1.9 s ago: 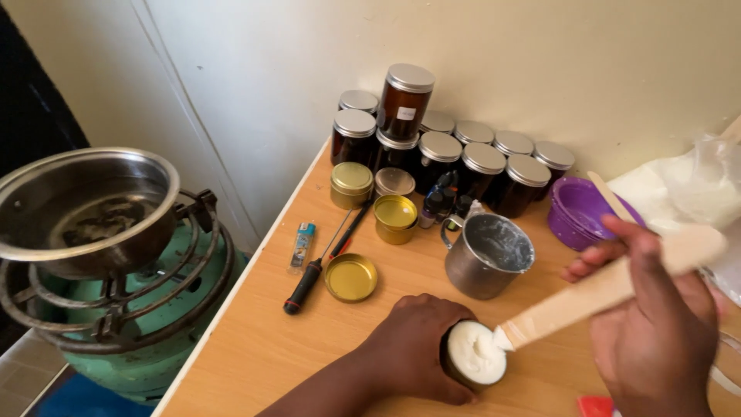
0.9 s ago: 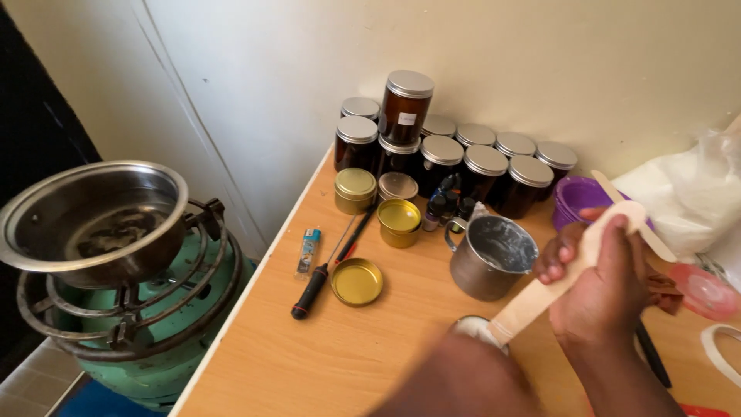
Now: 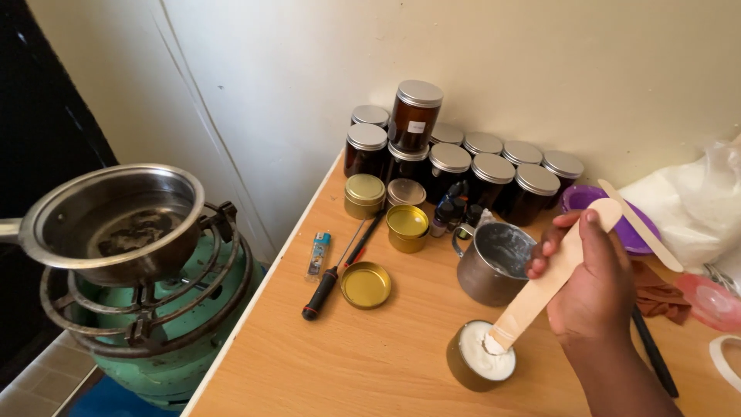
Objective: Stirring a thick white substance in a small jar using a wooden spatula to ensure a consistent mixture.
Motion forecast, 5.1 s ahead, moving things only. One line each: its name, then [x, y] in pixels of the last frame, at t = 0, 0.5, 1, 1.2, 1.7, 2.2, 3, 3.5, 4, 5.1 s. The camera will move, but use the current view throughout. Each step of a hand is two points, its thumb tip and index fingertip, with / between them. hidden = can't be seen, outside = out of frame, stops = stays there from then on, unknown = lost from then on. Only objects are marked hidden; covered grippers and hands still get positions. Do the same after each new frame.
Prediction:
wide wooden spatula: [553, 275] [561, 275] [575, 280] [564, 283] [568, 282] [576, 280] [582, 283] [592, 280] [591, 278] [593, 294]
right hand: [585, 213]/[557, 225] [602, 220]/[575, 224] [641, 229]/[588, 250] [626, 236]/[579, 260] [632, 227]/[590, 259] [642, 227]/[598, 257] [662, 218]/[615, 249] [689, 215]/[628, 248] [673, 212]/[624, 245] [664, 247]/[631, 266]

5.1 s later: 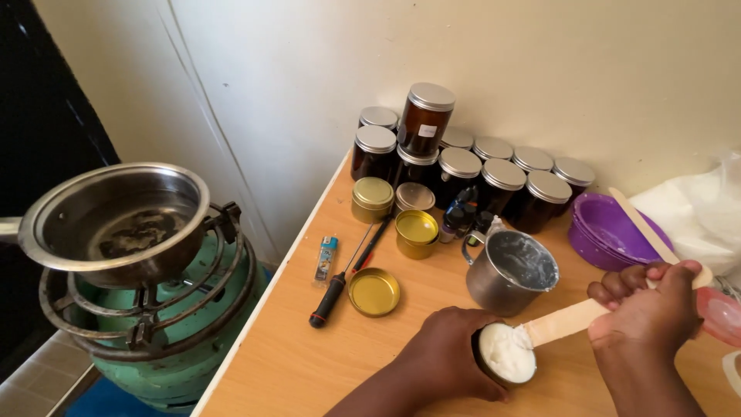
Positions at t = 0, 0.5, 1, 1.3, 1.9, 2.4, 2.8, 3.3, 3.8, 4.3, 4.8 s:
wide wooden spatula: [610, 306] [591, 312] [608, 306] [571, 315] [595, 312] [576, 314] [629, 303] [609, 308] [581, 307] [617, 305] [605, 311]
gold tin of white wax: [504, 356] [503, 355] [505, 355] [505, 360] [506, 359] [507, 360] [508, 360] [506, 359] [508, 362] stops
left hand: [503, 402]/[507, 335] [503, 401]/[507, 341] [502, 403]/[507, 325] [501, 407]/[510, 339] [504, 408]/[510, 337] [499, 406]/[509, 326] [505, 411]/[501, 322] [503, 412]/[507, 337] [501, 415]/[502, 347] outside/[504, 341] outside/[504, 353]
right hand: [688, 259]/[652, 278] [651, 264]/[634, 283] [681, 257]/[653, 281] [617, 269]/[613, 287] [676, 257]/[642, 281] [634, 254]/[618, 281] [727, 248]/[675, 276] [706, 262]/[656, 284] [642, 263]/[623, 285] [706, 246]/[663, 276] [696, 262]/[647, 285]

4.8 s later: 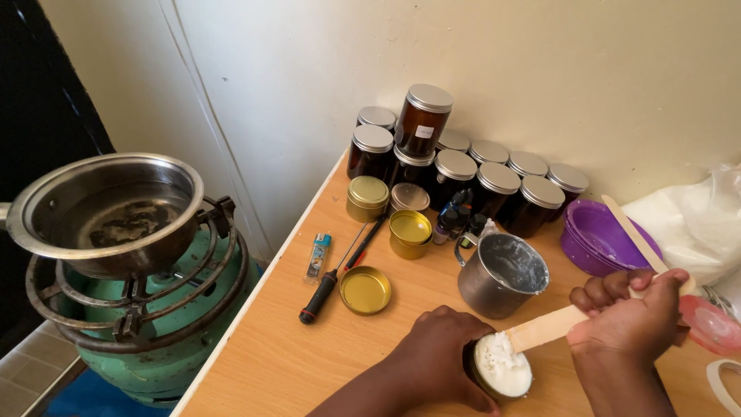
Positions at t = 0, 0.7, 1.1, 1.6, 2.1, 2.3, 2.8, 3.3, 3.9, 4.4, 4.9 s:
wide wooden spatula: [594, 314] [597, 304] [617, 301] [620, 304] [626, 308] [622, 310] [585, 307] [622, 299] stops
left hand: outside/[493, 353] [491, 408]/[513, 339] outside/[505, 334] [493, 412]/[503, 334] [498, 416]/[499, 349] [497, 416]/[497, 351] [497, 416]/[500, 349] [485, 407]/[506, 323] [496, 411]/[513, 319] outside/[531, 315] outside/[515, 304]
right hand: [683, 267]/[636, 289] [690, 243]/[643, 277] [718, 243]/[660, 277] [722, 252]/[662, 280] [729, 259]/[666, 282] [732, 267]/[663, 286] [671, 260]/[628, 287] [720, 240]/[660, 283] [730, 247]/[666, 277] outside/[663, 297] [731, 242]/[662, 283]

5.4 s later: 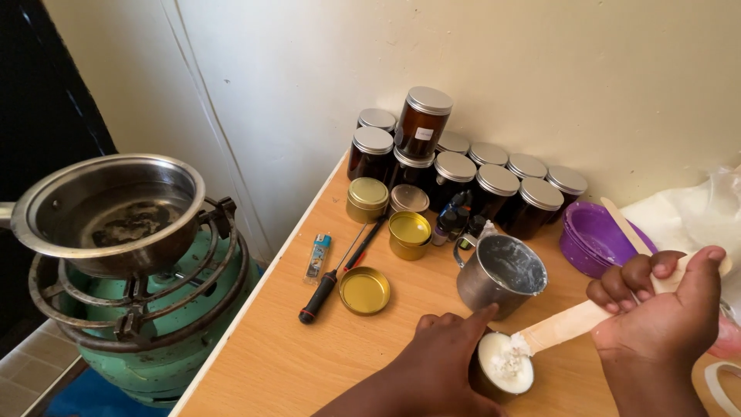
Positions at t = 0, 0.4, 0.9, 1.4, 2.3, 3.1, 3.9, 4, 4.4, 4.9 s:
wide wooden spatula: [619, 303] [615, 305] [620, 305] [613, 304] [590, 304] [621, 310] [582, 311] [584, 310] [614, 303] [610, 311]
left hand: [500, 416]/[497, 307] [495, 410]/[504, 335] [493, 410]/[505, 341] [492, 409]/[505, 345] [483, 404]/[497, 323] [487, 408]/[502, 348] [487, 407]/[507, 346] [484, 406]/[506, 351] [485, 411]/[497, 324] [493, 416]/[504, 339]
right hand: [716, 249]/[661, 278] [711, 252]/[652, 279] [725, 253]/[660, 283] [723, 267]/[651, 289] [678, 249]/[637, 284] [724, 261]/[655, 287] [667, 263]/[624, 292] [669, 259]/[625, 292] [720, 255]/[649, 288] [718, 272]/[645, 293]

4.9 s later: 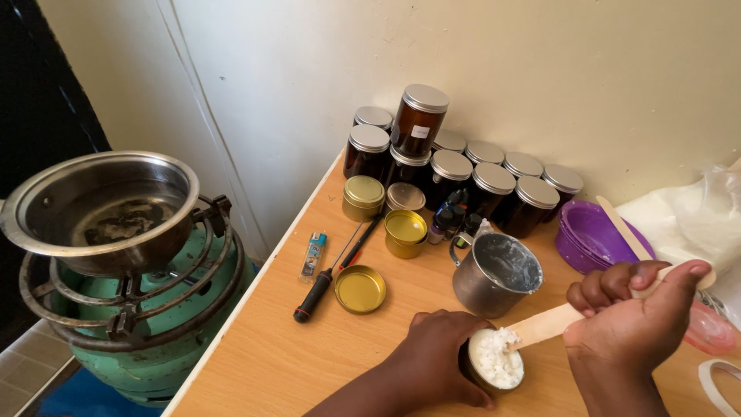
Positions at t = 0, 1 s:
wide wooden spatula: [604, 308] [612, 296]
right hand: [711, 269]/[639, 290] [708, 240]/[645, 270]

